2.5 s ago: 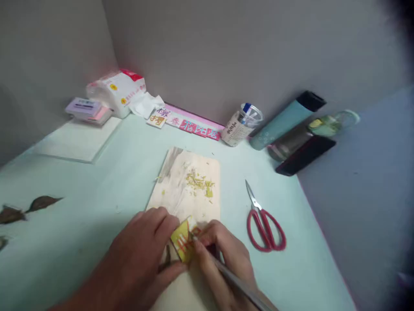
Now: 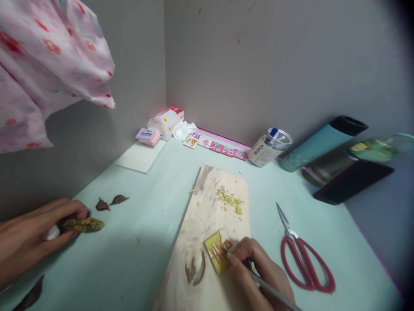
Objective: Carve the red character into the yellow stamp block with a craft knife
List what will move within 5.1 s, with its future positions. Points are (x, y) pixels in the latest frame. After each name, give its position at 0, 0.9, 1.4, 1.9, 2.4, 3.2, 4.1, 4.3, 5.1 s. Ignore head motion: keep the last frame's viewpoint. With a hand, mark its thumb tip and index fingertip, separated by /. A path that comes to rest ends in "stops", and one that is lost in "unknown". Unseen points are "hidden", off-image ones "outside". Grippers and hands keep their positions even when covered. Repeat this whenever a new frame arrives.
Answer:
silver craft knife: (267, 287) hidden hidden (267, 288) (275, 298) (280, 305) (277, 295) (271, 285) (272, 306)
crumpled white tissue: hidden hidden hidden (162, 225) (192, 241) (207, 236) hidden hidden hidden

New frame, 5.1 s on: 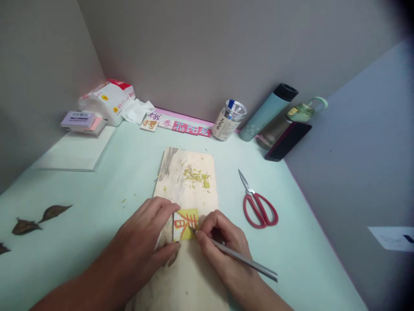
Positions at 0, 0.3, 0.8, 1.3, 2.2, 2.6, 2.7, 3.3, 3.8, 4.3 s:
silver craft knife: (235, 255) (235, 258) (235, 257) (236, 259) (235, 258) (237, 260) (238, 262) (240, 268) (243, 275) (244, 271)
left hand: (170, 235)/(181, 214) (170, 233)/(181, 216) (172, 236)/(181, 214) (174, 234)/(182, 216) (175, 235)/(190, 214) (180, 232)/(188, 213) stops
right hand: (200, 232)/(209, 242) (199, 231)/(209, 243) (200, 230)/(210, 242) (200, 229)/(210, 243) (199, 232)/(208, 244) (199, 235)/(210, 245) (200, 236)/(210, 246) (203, 241)/(214, 252) (205, 246)/(217, 257) (206, 246)/(218, 257)

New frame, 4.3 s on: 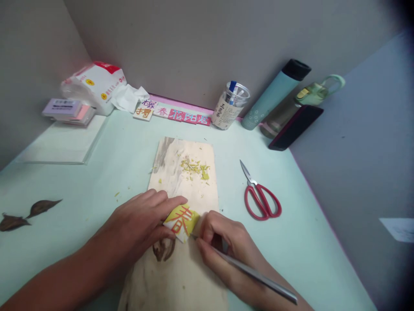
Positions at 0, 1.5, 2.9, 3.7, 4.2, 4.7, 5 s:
yellow stamp block with red character: (181, 222) (180, 219) (185, 217) (188, 215) (188, 214) (189, 213) (185, 218)
silver craft knife: (243, 268) (224, 267) (227, 269) (227, 270) (227, 271) stops
left hand: (178, 226)/(185, 205) (175, 223)/(186, 208) (180, 217)/(186, 222) (180, 218)/(183, 231) (182, 220)/(183, 235) (182, 221)/(179, 240) (180, 215)/(181, 227)
right hand: (203, 241)/(215, 253) (202, 234)/(207, 256) stops

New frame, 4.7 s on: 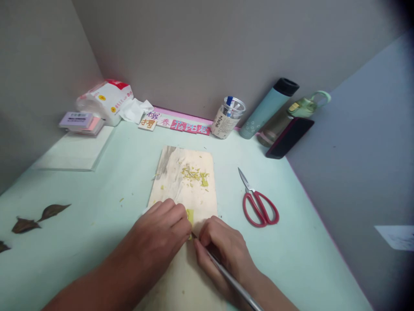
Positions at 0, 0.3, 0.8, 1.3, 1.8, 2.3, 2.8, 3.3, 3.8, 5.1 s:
yellow stamp block with red character: (189, 219) (185, 222) (179, 221) (179, 221) (179, 221) (179, 221) (180, 223) (181, 225) (182, 224) (179, 220)
silver craft knife: (227, 276) (227, 275) (224, 271) (221, 268) (222, 269) (223, 268) (220, 269) (218, 268) (222, 273) (242, 254)
crumpled white tissue: hidden (162, 232) (156, 225) (145, 215) (152, 221) (140, 229) hidden hidden hidden (149, 226)
left hand: (183, 225)/(179, 244) (181, 219)/(181, 231) (170, 236)/(178, 199) (148, 214)/(167, 185) (151, 203)/(148, 212) (155, 208)/(161, 205) (172, 240)/(184, 201) (172, 234)/(183, 201) (176, 234)/(187, 203) (162, 222)/(160, 220)
right hand: (202, 238)/(208, 257) (201, 237)/(207, 257) (203, 238)/(207, 256) (202, 238)/(208, 255) (203, 238)/(207, 255) (203, 238)/(208, 254) (200, 241)/(206, 256) (199, 242)/(206, 256) (199, 242)/(205, 258) (203, 228)/(218, 242)

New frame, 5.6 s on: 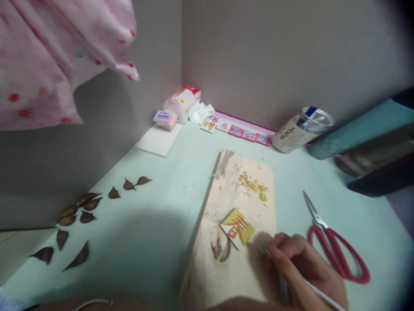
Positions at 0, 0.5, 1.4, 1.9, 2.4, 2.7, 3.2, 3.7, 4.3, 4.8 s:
yellow stamp block with red character: (237, 228) (237, 228) (231, 236) (244, 261) (274, 238) (270, 251) (245, 246) (234, 229) stops
silver craft knife: (303, 280) (332, 305) (350, 302) (290, 290) (325, 279) (318, 297) (287, 277) (323, 289) (317, 280) (314, 294)
crumpled white tissue: hidden hidden hidden (222, 225) outside (221, 210) (231, 242) (221, 231) stops
right hand: (269, 242)/(279, 264) (268, 242)/(280, 266) (294, 293)/(302, 293) (245, 281)/(254, 257) (277, 252)/(288, 245) (266, 263)/(285, 257) (269, 245)/(267, 254) (274, 249)/(259, 256) (265, 248)/(260, 253) (261, 248)/(261, 260)

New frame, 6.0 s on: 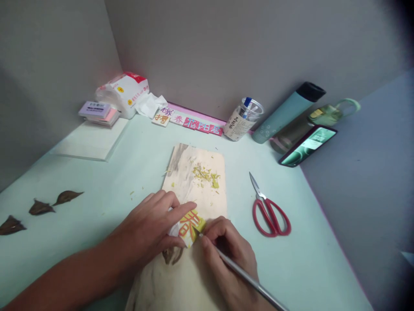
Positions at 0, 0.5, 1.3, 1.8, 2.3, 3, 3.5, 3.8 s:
silver craft knife: (241, 273) (233, 269) (244, 272) (245, 263) (246, 265) (247, 269) stops
left hand: (181, 238)/(196, 208) (179, 237)/(196, 209) (183, 236)/(196, 208) (182, 238)/(194, 208) (190, 236)/(195, 208) stops
right hand: (205, 235)/(207, 251) (204, 234)/(211, 252) (206, 237)/(215, 249) (207, 239)/(218, 250) (207, 239)/(218, 250) (208, 244)/(218, 255) (210, 247)/(221, 258) (211, 249)/(221, 261)

